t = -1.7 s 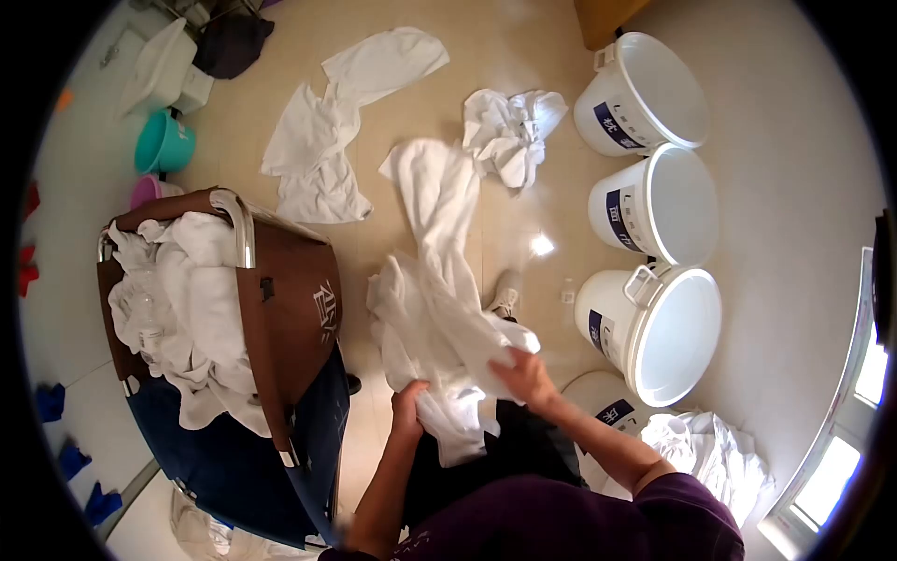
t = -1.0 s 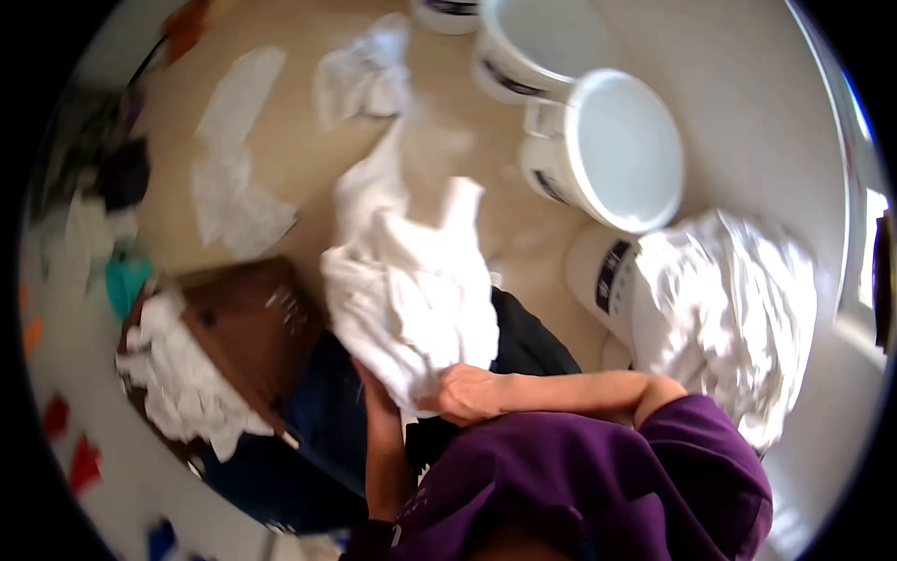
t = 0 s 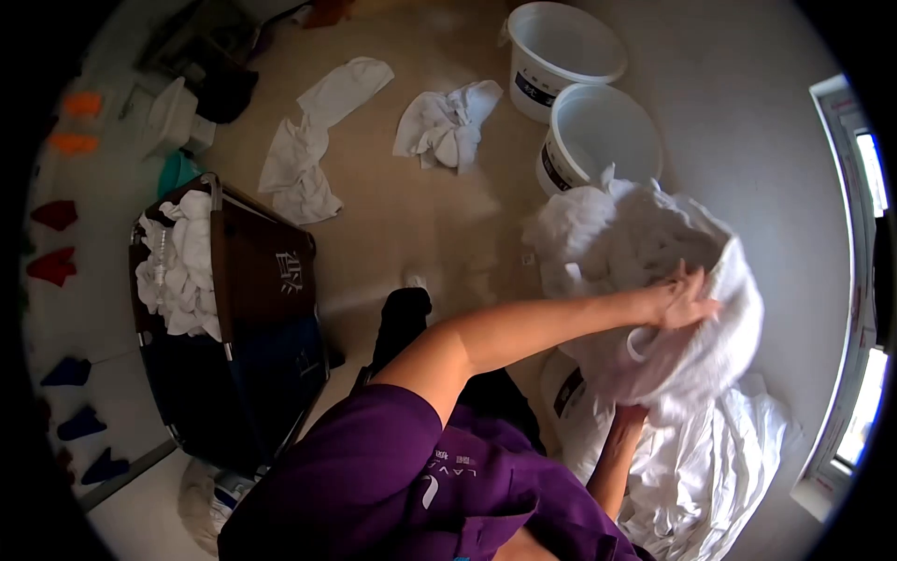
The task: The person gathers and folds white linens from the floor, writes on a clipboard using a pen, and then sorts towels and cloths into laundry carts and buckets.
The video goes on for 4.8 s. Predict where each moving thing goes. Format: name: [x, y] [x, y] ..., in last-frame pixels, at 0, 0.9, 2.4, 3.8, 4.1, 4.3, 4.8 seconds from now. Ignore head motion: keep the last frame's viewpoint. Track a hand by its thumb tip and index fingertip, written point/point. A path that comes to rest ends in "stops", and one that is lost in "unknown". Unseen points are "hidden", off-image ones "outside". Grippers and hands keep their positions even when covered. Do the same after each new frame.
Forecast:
large white towel: [652, 288] [616, 253] stops
small white towel: [432, 129] [432, 129] [331, 94] [372, 108] [386, 121] [386, 129] [390, 136]
white pillowcase: [475, 107] [475, 107] [480, 222] [424, 318] stops
left hand: [704, 305]/[697, 287] [392, 175]/[393, 177] [311, 99]/[313, 93] [367, 65]/[368, 68] [332, 100]/[333, 99] [318, 138]/[314, 137] [309, 152]/[300, 145]
right hand: [655, 367]/[647, 351] [454, 178]/[453, 180] [496, 225]/[500, 222] [396, 104]/[390, 113] [390, 110]/[393, 115] [393, 104]/[385, 107] [378, 102]/[375, 101]

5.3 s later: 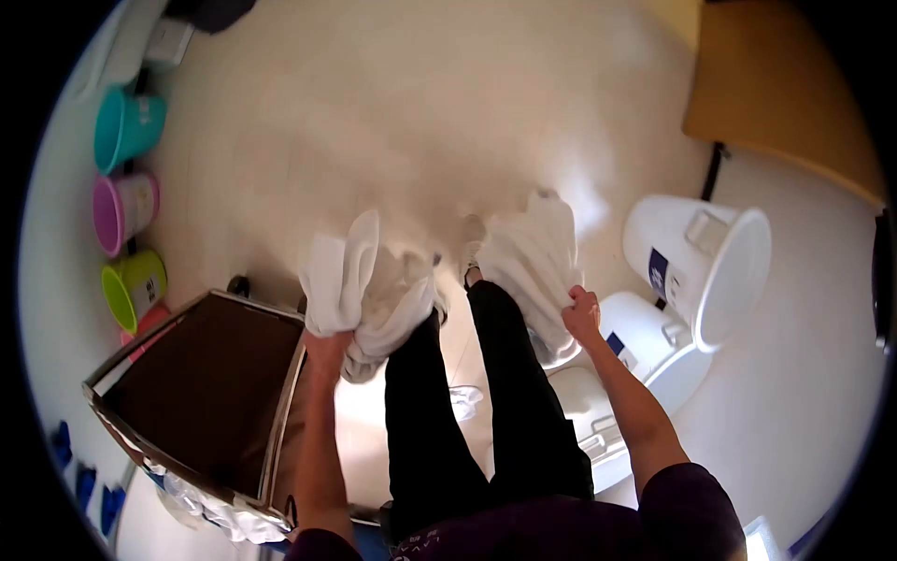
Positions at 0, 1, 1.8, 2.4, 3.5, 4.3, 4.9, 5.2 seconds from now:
small white towel: hidden hidden hidden [462, 504] [443, 392] [470, 363] [491, 338] [491, 338]
white bath mat towel: [535, 266] [493, 461] [457, 458] [445, 423] [445, 423] [444, 409] [429, 491] [403, 540]
bunch of white hand towels: [364, 295] [414, 474] [426, 526] [494, 552] hidden hidden [428, 459] [428, 459]
clear plastic bottle: hidden [536, 360] [536, 360] [536, 360] [536, 360] [536, 360] [485, 483] [439, 514]
left hand: [353, 318]/[333, 299] [419, 517]/[406, 497] outside/[421, 552] outside [426, 512]/[439, 497] [431, 421]/[425, 404] [413, 513]/[415, 503] [397, 556]/[401, 546]
right hand: [570, 308]/[568, 295] [513, 514]/[517, 505] [459, 527]/[464, 516] [471, 558]/[474, 552] [479, 471]/[476, 467] [502, 387]/[507, 388] [473, 510]/[473, 502] [440, 554]/[438, 543]

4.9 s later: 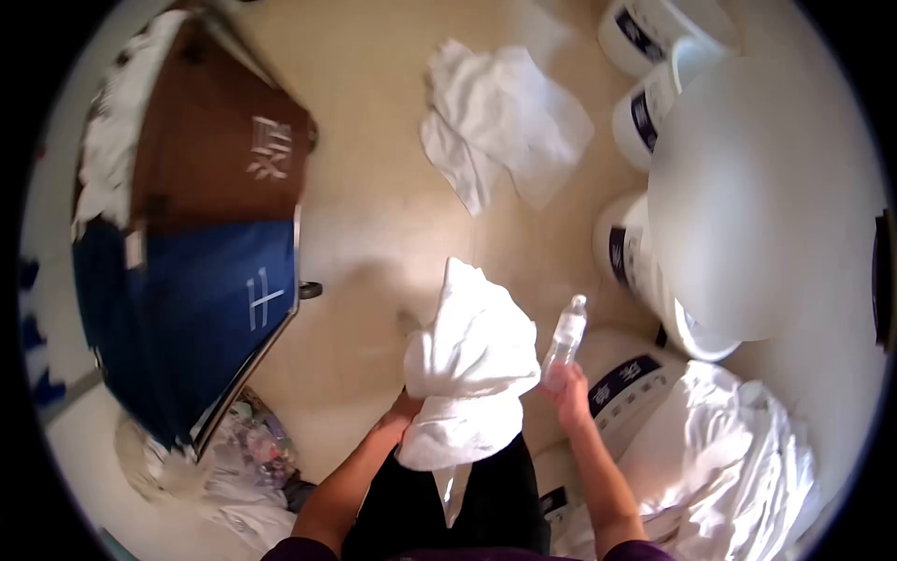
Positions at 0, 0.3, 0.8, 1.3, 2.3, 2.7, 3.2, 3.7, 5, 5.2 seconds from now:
white bath mat towel: [469, 365] [411, 463] [338, 551] outside [261, 555] [294, 554] [349, 537] [308, 528] [180, 496] [172, 491]
clear plastic bottle: [565, 341] [493, 343] [259, 485] outside hidden hidden hidden hidden hidden hidden
brown and blue laundry cart: [189, 224] [189, 224] [189, 224] [189, 224] [189, 224] [189, 224] [189, 224] [189, 224] [153, 247] [143, 256]
left hand: [437, 399]/[443, 392] [391, 498]/[405, 479] outside/[338, 557] outside outside/[262, 557] outside/[291, 560] outside/[323, 538] outside/[291, 545] [173, 528]/[174, 508] [162, 524]/[165, 502]
right hand: [558, 372]/[552, 366] [505, 411]/[498, 386] outside outside [390, 466]/[378, 451] outside/[311, 560] outside/[395, 546] [388, 504]/[386, 473] [167, 356]/[166, 345] [164, 376]/[147, 361]

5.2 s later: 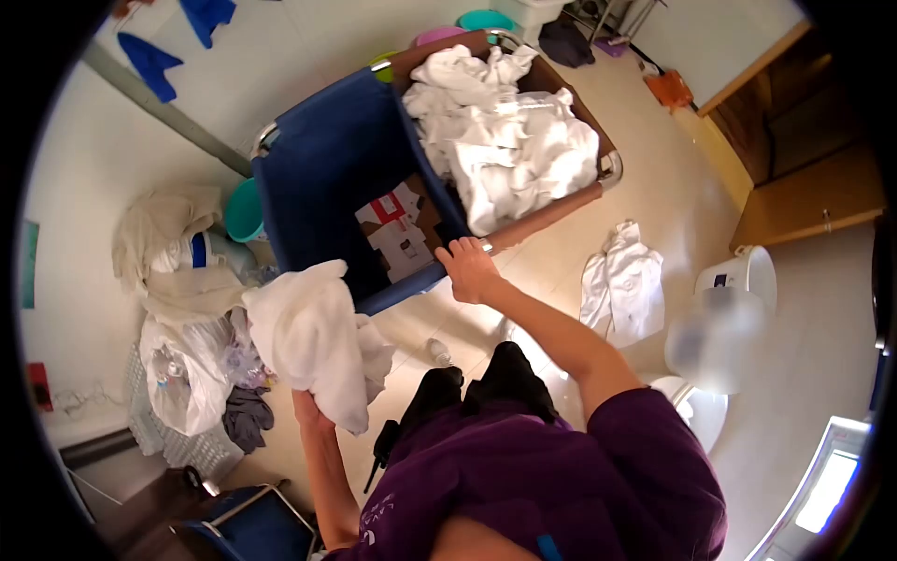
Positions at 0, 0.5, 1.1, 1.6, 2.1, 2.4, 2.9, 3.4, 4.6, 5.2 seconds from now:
white bath mat towel: [315, 341] [383, 354] [514, 353] [669, 401] [635, 389] [635, 389] [635, 389] hidden hidden hidden
brown and blue laundry cart: [428, 168] [422, 178] [455, 191] [519, 234] [445, 194] [423, 190] [391, 185] [402, 204] stops
white towel: hidden hidden hidden hidden hidden hidden [462, 201] [462, 201] [462, 201] [424, 191]
left hand: [297, 364]/[315, 346] [370, 382]/[385, 358] [524, 371]/[515, 356] [674, 407]/[665, 390] [526, 252]/[525, 223] [532, 248]/[523, 230] [542, 249]/[538, 218] [434, 195]/[425, 171] [421, 204]/[388, 189] [372, 191]/[380, 181]
right hand: [461, 273]/[453, 253] [570, 222]/[563, 209] [562, 252]/[559, 228] [685, 399]/[678, 384] [624, 417]/[625, 414] [619, 383]/[617, 376] [568, 224]/[563, 206] [491, 128]/[477, 101] [503, 180]/[510, 137] [539, 177]/[539, 175]

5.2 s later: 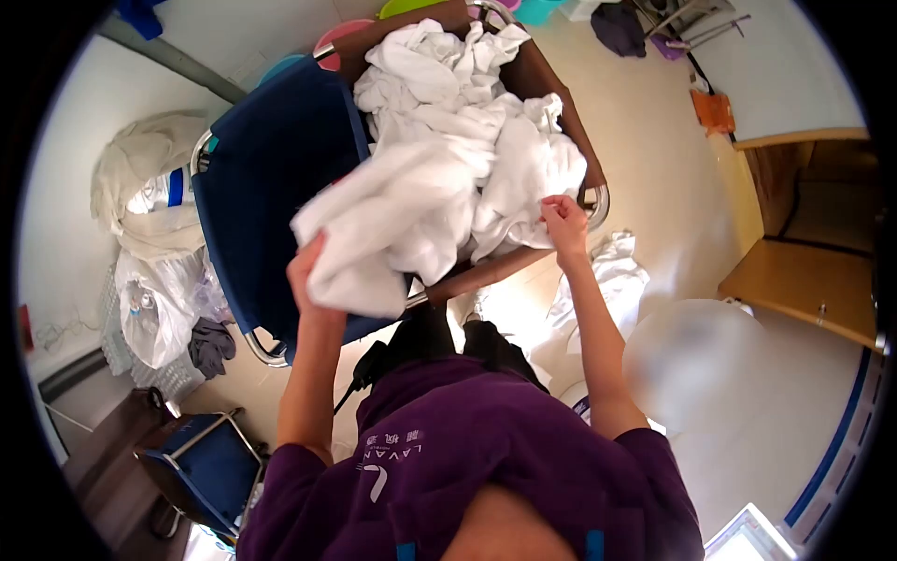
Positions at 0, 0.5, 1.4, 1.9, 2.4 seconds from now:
white towel: [392, 224] [469, 285] [534, 405] stops
white bath towel: [469, 126] [469, 126] [512, 180] [528, 150] hidden
left hand: [328, 226]/[342, 206] [500, 416]/[534, 390] [508, 168]/[505, 160] unknown
right hand: [540, 209]/[541, 204] [495, 267]/[490, 248] [584, 322]/[584, 305] [519, 245]/[598, 178] unknown

